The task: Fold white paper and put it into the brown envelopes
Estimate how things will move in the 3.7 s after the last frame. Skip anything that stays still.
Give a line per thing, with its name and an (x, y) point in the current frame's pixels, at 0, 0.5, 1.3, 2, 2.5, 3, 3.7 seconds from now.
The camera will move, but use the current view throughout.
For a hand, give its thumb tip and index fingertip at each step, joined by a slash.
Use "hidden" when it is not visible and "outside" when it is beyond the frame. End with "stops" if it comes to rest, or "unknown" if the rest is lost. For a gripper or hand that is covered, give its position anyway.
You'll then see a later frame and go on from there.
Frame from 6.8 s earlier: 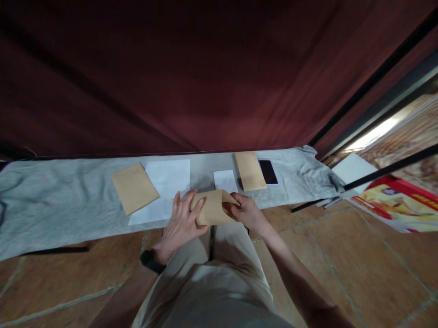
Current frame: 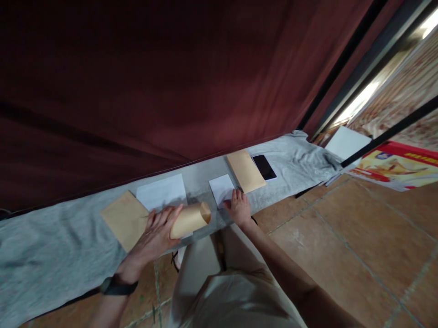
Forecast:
brown envelope: (181, 222) (173, 219) (157, 229) (157, 229) (157, 229) (167, 222) (175, 221)
folded white paper: (222, 190) (221, 191) (221, 189) (234, 189) (234, 199) (219, 211) (223, 209)
left hand: (179, 234)/(181, 207) (169, 235)/(175, 204) (215, 182)/(211, 172) (218, 193)/(213, 196) (205, 218)/(198, 189) (182, 238)/(183, 202) (191, 232)/(191, 200)
right hand: (226, 203)/(234, 191) (228, 201)/(235, 193) (233, 198)/(231, 196) (247, 194)/(244, 196) (247, 205)/(245, 202) (235, 212)/(234, 211) (239, 211)/(238, 211)

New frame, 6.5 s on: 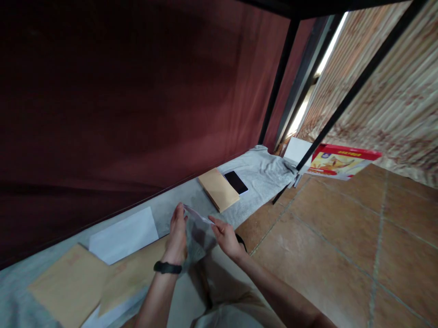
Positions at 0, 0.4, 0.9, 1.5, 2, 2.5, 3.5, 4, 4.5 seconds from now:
brown envelope: (135, 272) (135, 272) (135, 272) (135, 272) (135, 272) (144, 267) (157, 255) (164, 255) (170, 252)
folded white paper: (198, 216) (202, 227) (202, 227) (209, 216) (213, 227) (212, 238) (208, 241) (206, 240) (204, 241)
left hand: (181, 207)/(183, 204) (207, 221)/(208, 213) (213, 217)/(211, 208) (191, 220)/(191, 218) (191, 237)/(182, 219) (170, 275)/(171, 233) (183, 262)/(178, 226) (188, 261)/(183, 227) (192, 262)/(186, 225)
right hand: (210, 227)/(204, 225) (216, 245)/(206, 236) (216, 246)/(207, 235) (222, 223)/(217, 221) (225, 228)/(223, 229) (223, 236)/(223, 240) (220, 232)/(215, 233) (215, 234)/(215, 239) (212, 233)/(213, 241)

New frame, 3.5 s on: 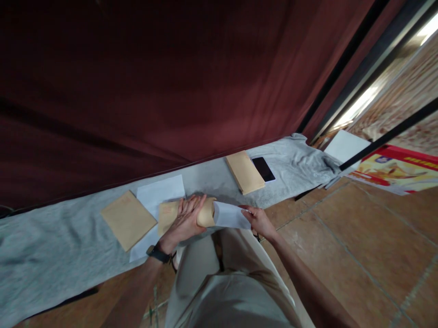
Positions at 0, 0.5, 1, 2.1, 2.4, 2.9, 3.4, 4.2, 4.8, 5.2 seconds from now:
brown envelope: (189, 215) (195, 216) (201, 215) (220, 211) (221, 210) (222, 203) (219, 203) (218, 197) (216, 193) (209, 193)
folded white paper: (229, 216) (228, 215) (227, 215) (230, 205) (231, 208) hidden hidden hidden hidden hidden
left hand: (205, 227)/(205, 196) (209, 228)/(209, 198) (212, 229)/(212, 197) (223, 228)/(221, 195) (224, 226)/(225, 196) (206, 220)/(211, 220) (223, 217)/(218, 218) (216, 211)/(213, 210) (211, 204)/(209, 204) (203, 204)/(200, 195)
right hand: (242, 211)/(236, 211) (237, 212)/(236, 217) (235, 210)/(234, 218) (231, 212)/(228, 221) (230, 210)/(229, 221) (233, 206)/(231, 218) (231, 209)/(228, 217) (232, 207)/(231, 213) (232, 207)/(232, 209) (227, 209)/(225, 200)

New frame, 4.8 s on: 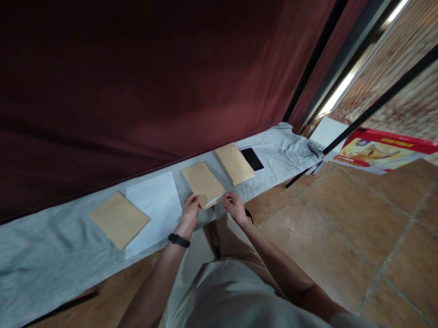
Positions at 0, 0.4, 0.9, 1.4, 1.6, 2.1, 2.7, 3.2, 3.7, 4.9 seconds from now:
left hand: (202, 197)/(201, 197) (195, 198)/(191, 189) (205, 206)/(208, 198) (203, 208)/(209, 202) stops
right hand: (223, 197)/(223, 199) (218, 200)/(216, 192) (215, 202)/(209, 195) (215, 201)/(209, 197) (215, 201)/(210, 197) (214, 204)/(211, 197) (216, 200)/(211, 197) (218, 200)/(212, 198) (217, 207)/(212, 200) (216, 197)/(215, 196)

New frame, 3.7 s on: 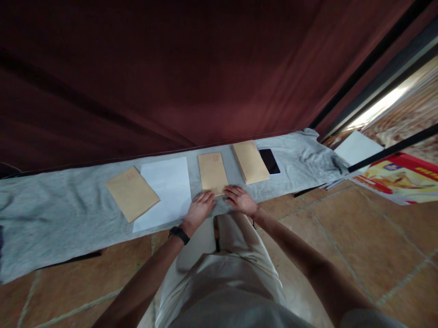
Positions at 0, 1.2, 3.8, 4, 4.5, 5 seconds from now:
left hand: (214, 202)/(217, 197) (211, 203)/(217, 196) (217, 198)/(218, 187) (213, 201)/(216, 191) (209, 199)/(212, 191) (232, 188)/(231, 178)
right hand: (225, 201)/(222, 194) (226, 192)/(225, 191) unknown

